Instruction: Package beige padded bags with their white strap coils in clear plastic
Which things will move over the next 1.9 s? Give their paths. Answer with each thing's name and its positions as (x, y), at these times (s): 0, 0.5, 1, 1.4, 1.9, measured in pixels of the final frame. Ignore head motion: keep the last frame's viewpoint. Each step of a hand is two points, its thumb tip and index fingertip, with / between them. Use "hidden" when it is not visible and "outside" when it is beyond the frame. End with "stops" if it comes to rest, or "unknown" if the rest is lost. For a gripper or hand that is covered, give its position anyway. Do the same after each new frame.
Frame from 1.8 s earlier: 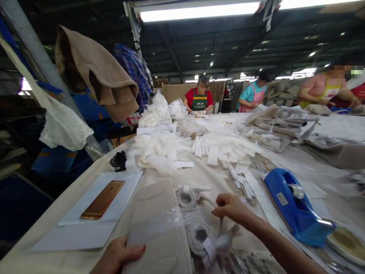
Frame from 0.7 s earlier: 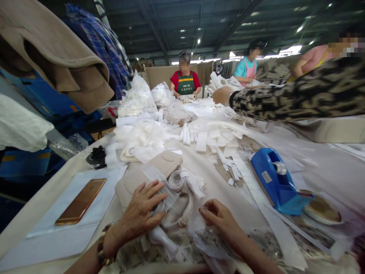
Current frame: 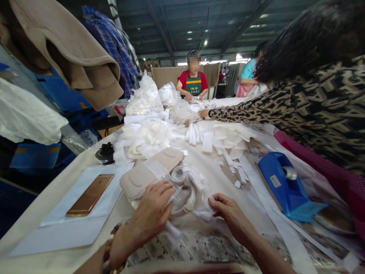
white foam wrapping sleeve: (206, 215) (208, 220) (212, 251) (210, 238) (209, 245)
left hand: (169, 201)/(178, 192) (209, 222)/(209, 222) (204, 227)/(205, 235) (198, 222)/(199, 216) (196, 222)/(194, 218)
right hand: (208, 199)/(212, 207) (206, 201)/(209, 209) (208, 191)/(207, 194) (217, 170)/(217, 171) (216, 203)/(215, 193)

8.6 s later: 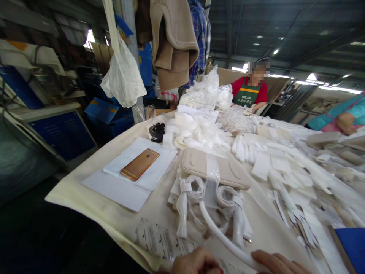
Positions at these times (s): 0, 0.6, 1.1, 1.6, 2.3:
beige padded bag with white strap coils: (212, 185) (212, 186) (209, 185) (206, 186) (202, 184)
white foam wrapping sleeve: hidden (227, 230) (231, 229) (231, 229) (222, 218)

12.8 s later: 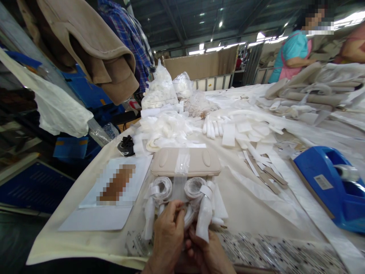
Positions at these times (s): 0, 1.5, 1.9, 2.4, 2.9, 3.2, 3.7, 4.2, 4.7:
left hand: (181, 209)/(184, 206) (182, 211)/(187, 212) (192, 216)/(189, 211) (187, 217)/(193, 216) (187, 219)/(194, 216) (189, 219)/(192, 215) (189, 219)/(194, 216) (190, 217)/(192, 216) (189, 217)/(192, 223)
right hand: (188, 226)/(189, 228) (194, 221)/(194, 225) (194, 223)/(194, 220) (196, 225)/(194, 220) (195, 222)/(194, 215) (196, 221)/(194, 215) (194, 221)/(194, 216) (193, 220)/(193, 221) (194, 226)/(196, 222)

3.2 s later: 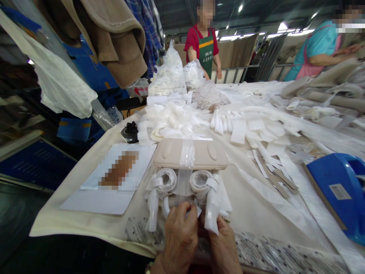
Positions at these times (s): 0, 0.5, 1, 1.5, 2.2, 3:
left hand: (193, 215)/(196, 210) (194, 215)/(198, 212) (193, 212)/(195, 211) (192, 211)/(196, 218) (195, 217)/(198, 219) (196, 223)/(198, 216)
right hand: (200, 217)/(197, 210) (198, 216)/(197, 211) (198, 215)/(197, 216) (198, 221)/(199, 217) (198, 218)/(199, 219) (198, 226)/(195, 220)

